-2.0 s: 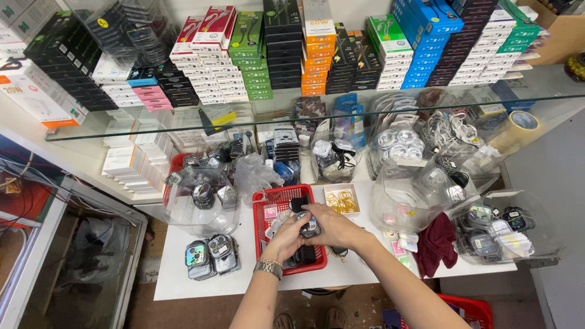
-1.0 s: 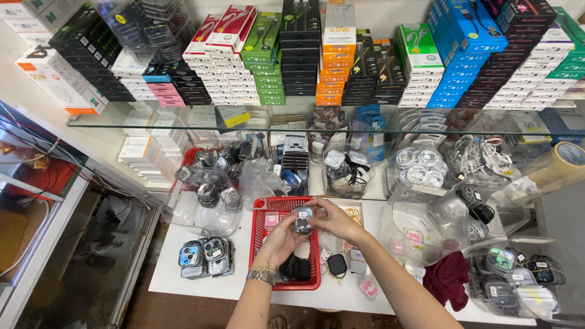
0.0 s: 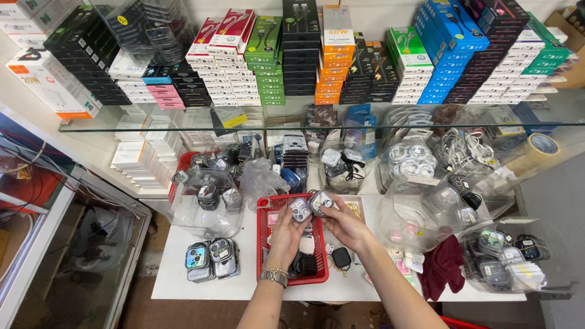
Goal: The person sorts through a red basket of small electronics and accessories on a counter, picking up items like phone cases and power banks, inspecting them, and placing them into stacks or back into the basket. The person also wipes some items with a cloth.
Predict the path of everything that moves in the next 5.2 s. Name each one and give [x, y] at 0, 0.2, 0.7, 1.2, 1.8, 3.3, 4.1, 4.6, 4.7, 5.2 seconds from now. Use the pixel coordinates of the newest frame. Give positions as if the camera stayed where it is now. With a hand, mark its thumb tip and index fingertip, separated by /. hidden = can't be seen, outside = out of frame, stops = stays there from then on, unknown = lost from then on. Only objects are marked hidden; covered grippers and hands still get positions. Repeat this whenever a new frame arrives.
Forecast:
bundle of clear lens protector cases: [300, 210] [305, 212] [297, 211] [305, 216] [322, 214] [259, 240] [225, 244] [239, 237] [249, 233] [242, 233]
clear square lens protector case: [320, 203] [309, 210] hidden hidden hidden hidden hidden hidden hidden hidden
left hand: [289, 209]/[292, 200] [290, 213]/[293, 203] [296, 214]/[288, 201] [295, 212]/[306, 211] [320, 212]/[320, 208] [257, 239]/[255, 234] [207, 252]/[208, 245] [237, 234]/[241, 230] [249, 232]/[254, 229] [217, 255]/[223, 252]
right hand: [325, 208]/[324, 194] [306, 217]/[311, 201] [305, 223]/[305, 203] [339, 221]/[341, 215] [344, 207]/[344, 207] [274, 234]/[267, 241] [225, 244]/[233, 233] [289, 218]/[290, 213] [288, 235]/[288, 231] [265, 230]/[267, 222]

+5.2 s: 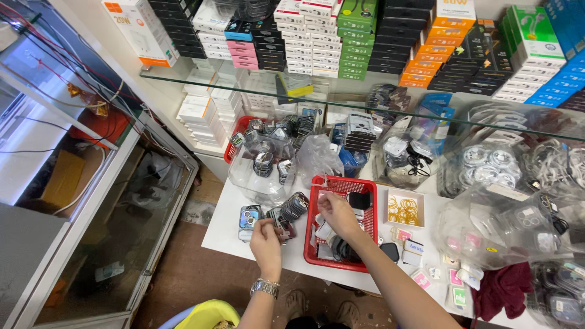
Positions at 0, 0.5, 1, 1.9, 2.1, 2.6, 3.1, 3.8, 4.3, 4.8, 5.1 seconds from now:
black-backed lens protector case: [359, 200] [359, 200] [359, 200] [358, 197] [362, 202] [387, 188] [358, 194] [349, 221] [351, 224] [311, 223] [307, 226]
black-backed lens protector case: hidden hidden hidden hidden hidden [358, 190] [349, 204] [334, 229] [328, 230] hidden hidden
left hand: [269, 224]/[275, 222] [293, 235]/[279, 241] [279, 235]/[270, 240] [323, 199]/[327, 201] [344, 202]/[344, 201] [348, 192]/[346, 188] [351, 185]/[347, 178] [326, 199]/[351, 211] [314, 195]/[344, 210] [306, 197]/[324, 207] [304, 203]/[318, 213]
right hand: [319, 209]/[321, 201] [294, 226]/[293, 192] [299, 207]/[288, 194] [359, 199]/[375, 183] [371, 203]/[382, 188] [395, 192]/[403, 179] [358, 209]/[359, 194] [345, 242]/[348, 210] [344, 245]/[349, 207] [338, 222]/[342, 211] [354, 248]/[348, 237]

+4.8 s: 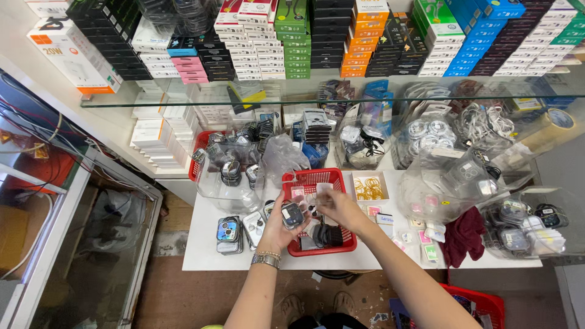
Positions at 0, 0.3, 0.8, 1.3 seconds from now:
black-backed lens protector case: [292, 216] [289, 220] [304, 211] [307, 206]
clear lens protector case: hidden [320, 216] [322, 199] [329, 202]
left hand: [282, 191]/[301, 198] [282, 198]/[297, 205] [317, 201]/[318, 202] [319, 195]/[322, 198]
right hand: [316, 208]/[318, 198] [336, 232]/[329, 224] [328, 215]/[330, 207] [336, 193]/[329, 187]

